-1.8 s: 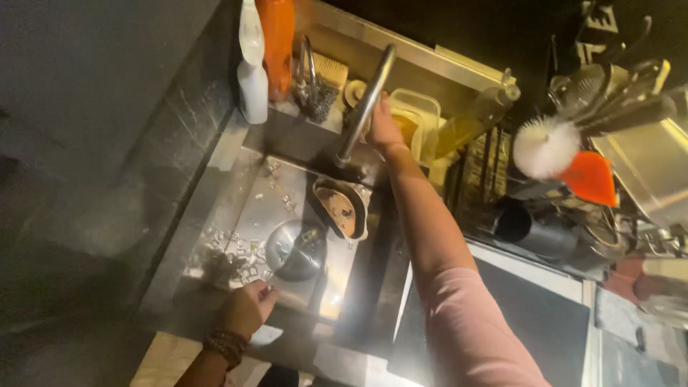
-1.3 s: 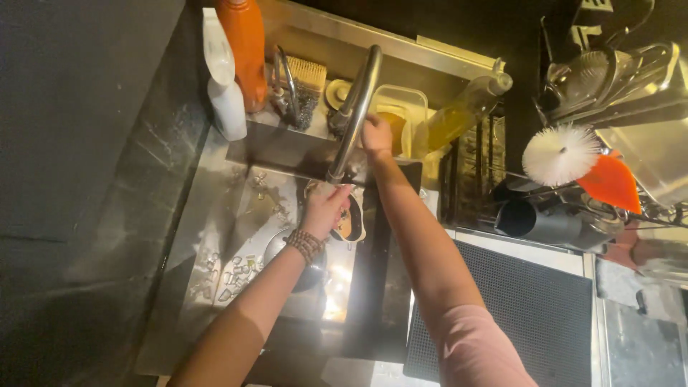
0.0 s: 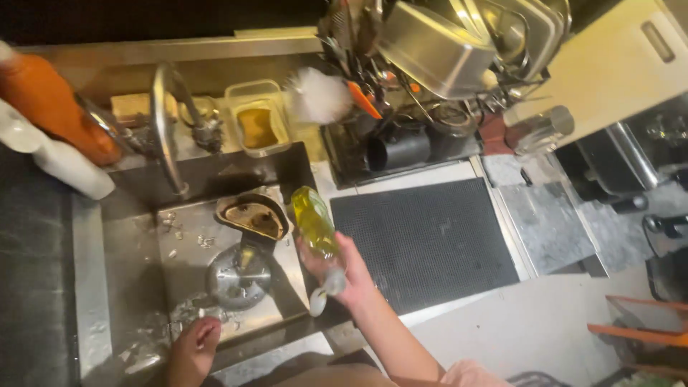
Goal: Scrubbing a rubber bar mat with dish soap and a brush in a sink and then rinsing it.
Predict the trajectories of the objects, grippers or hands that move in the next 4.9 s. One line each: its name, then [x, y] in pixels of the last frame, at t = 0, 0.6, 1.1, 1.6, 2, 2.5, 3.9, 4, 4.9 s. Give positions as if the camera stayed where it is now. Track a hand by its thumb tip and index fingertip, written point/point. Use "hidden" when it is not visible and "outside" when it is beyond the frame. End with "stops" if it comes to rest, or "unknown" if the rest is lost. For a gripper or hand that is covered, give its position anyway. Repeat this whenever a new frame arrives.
yellow dish soap bottle: [316, 231] [576, 242] [599, 236] [598, 236] [514, 240] [569, 203] [601, 201] [613, 200] [518, 188]
left hand: [217, 331]/[215, 321] [443, 312]/[454, 276] [459, 300]/[453, 260] [456, 307]/[448, 268] [368, 268]/[364, 255] [312, 338]/[308, 330] outside outside outside
right hand: [338, 232]/[315, 228] [547, 249]/[560, 238] [566, 245]/[568, 229] [562, 244]/[570, 228] [490, 249]/[496, 233] [539, 205]/[543, 193] [582, 198]/[589, 187] [594, 198]/[601, 186] [510, 193]/[515, 176]

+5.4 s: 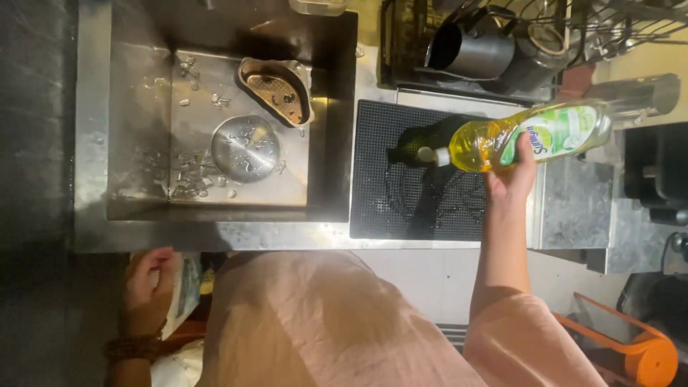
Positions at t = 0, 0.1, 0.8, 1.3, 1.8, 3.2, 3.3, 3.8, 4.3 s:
yellow dish soap bottle: [527, 138] [498, 136] [476, 135] [464, 137] [484, 178] outside outside stops
left hand: [170, 260]/[168, 252] [163, 247]/[160, 238] [155, 221]/[154, 212] [149, 221]/[148, 211] [153, 207]/[155, 198] [166, 256]/[168, 246] [167, 251]/[169, 241] [187, 261]/[189, 249] [167, 239]/[171, 230]
right hand: [525, 136]/[516, 126] [486, 140]/[495, 126] [477, 139]/[467, 135] [467, 137]/[468, 132] [486, 171]/[482, 168] outside outside outside [279, 45]/[290, 46]

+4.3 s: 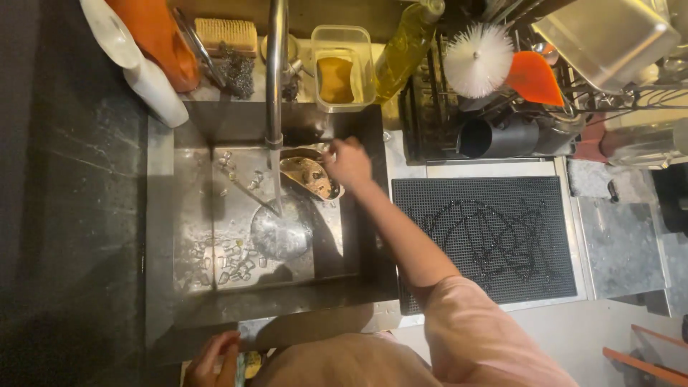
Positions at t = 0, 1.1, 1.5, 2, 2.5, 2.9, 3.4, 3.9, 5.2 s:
black-handled brush with red and white head: hidden [267, 172] [288, 237] [273, 212] [243, 268] [256, 285] [282, 222] [347, 239] [221, 134]
black milk pitcher: [499, 137] [499, 137] [499, 137] [499, 137] [499, 137] [499, 137] [499, 137] [499, 137] [540, 184]
left hand: [234, 342]/[235, 332] [262, 171]/[279, 183] [279, 213]/[290, 221] [271, 226]/[280, 230] [236, 252]/[252, 255] [252, 280]/[259, 282] [292, 197]/[300, 196] [359, 245]/[358, 239] [234, 144]/[231, 112]
right hand: [324, 154]/[331, 152] [274, 186]/[269, 187] [297, 234]/[298, 244] [276, 171]/[272, 163] [315, 69]/[298, 79] [294, 94]/[292, 98] [394, 324]/[383, 306] [640, 221]/[646, 212] [576, 196]/[539, 172]

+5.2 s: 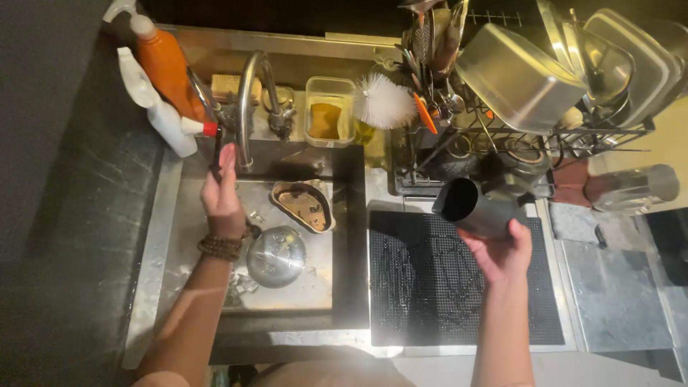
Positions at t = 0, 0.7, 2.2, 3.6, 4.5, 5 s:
black-handled brush with red and white head: [219, 161] [270, 249] [314, 104] [294, 117] [330, 319] [361, 328]
black milk pitcher: [480, 210] [307, 246] [310, 205] [346, 253] [503, 312] [573, 305]
curved steel faucet: [246, 102] [246, 102] [290, 101] [272, 102] [287, 136] [287, 136]
left hand: [227, 168]/[229, 147] [276, 245]/[285, 234] [315, 118]/[319, 120] [295, 133]/[300, 126] [328, 329]/[335, 312] [367, 335]/[373, 328]
right hand: [513, 221]/[488, 202] [309, 266]/[324, 241] [311, 218]/[312, 240] [354, 272]/[361, 287] [533, 315]/[543, 322] [610, 335]/[616, 339]

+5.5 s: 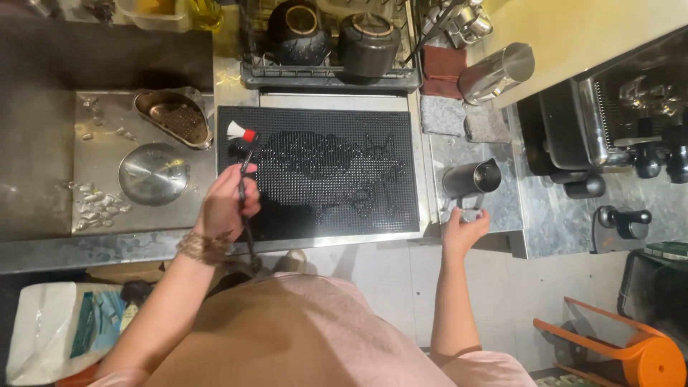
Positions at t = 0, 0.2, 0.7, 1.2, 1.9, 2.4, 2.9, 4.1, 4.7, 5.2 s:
black-handled brush with red and white head: [243, 188] [294, 200] [368, 202] [354, 191] [278, 190] [277, 178] [328, 164] [293, 153] [360, 136] [354, 131]
left hand: [238, 170]/[254, 172] [283, 181]/[294, 184] [296, 210]/[303, 205] [246, 235]/[259, 208] [228, 233]/[251, 212] [229, 241]/[247, 211] [262, 215]/[277, 197] [292, 212]/[285, 176] stops
right hand: [460, 206]/[483, 211] [386, 222]/[382, 218] [371, 222]/[376, 201] [358, 217]/[356, 198] [278, 223]/[280, 195] [287, 209]/[284, 182] [333, 192]/[330, 168] [306, 175]/[298, 157] [362, 153]/[363, 142] [353, 150]/[352, 138]

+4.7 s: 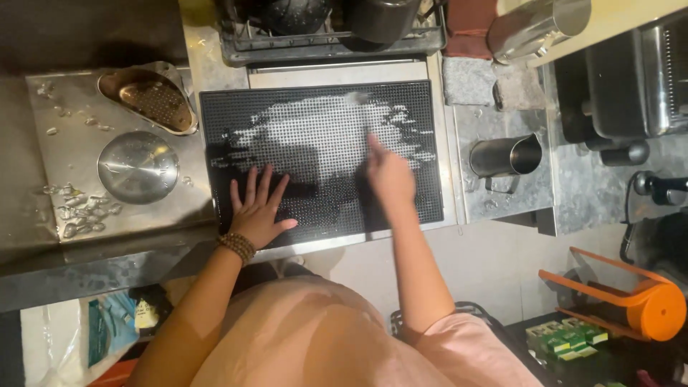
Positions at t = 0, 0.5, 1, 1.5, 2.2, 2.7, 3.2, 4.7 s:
black-handled brush with red and white head: [367, 131] [359, 125] [371, 134] [413, 150] [397, 138] [391, 151] [394, 228] [359, 156]
right hand: [371, 153]/[371, 137] [360, 149]/[357, 132] [374, 154]/[371, 141] [408, 176]/[407, 159] [398, 166]/[397, 147] [394, 175]/[391, 155] [398, 261]/[395, 239] [361, 176]/[361, 157]

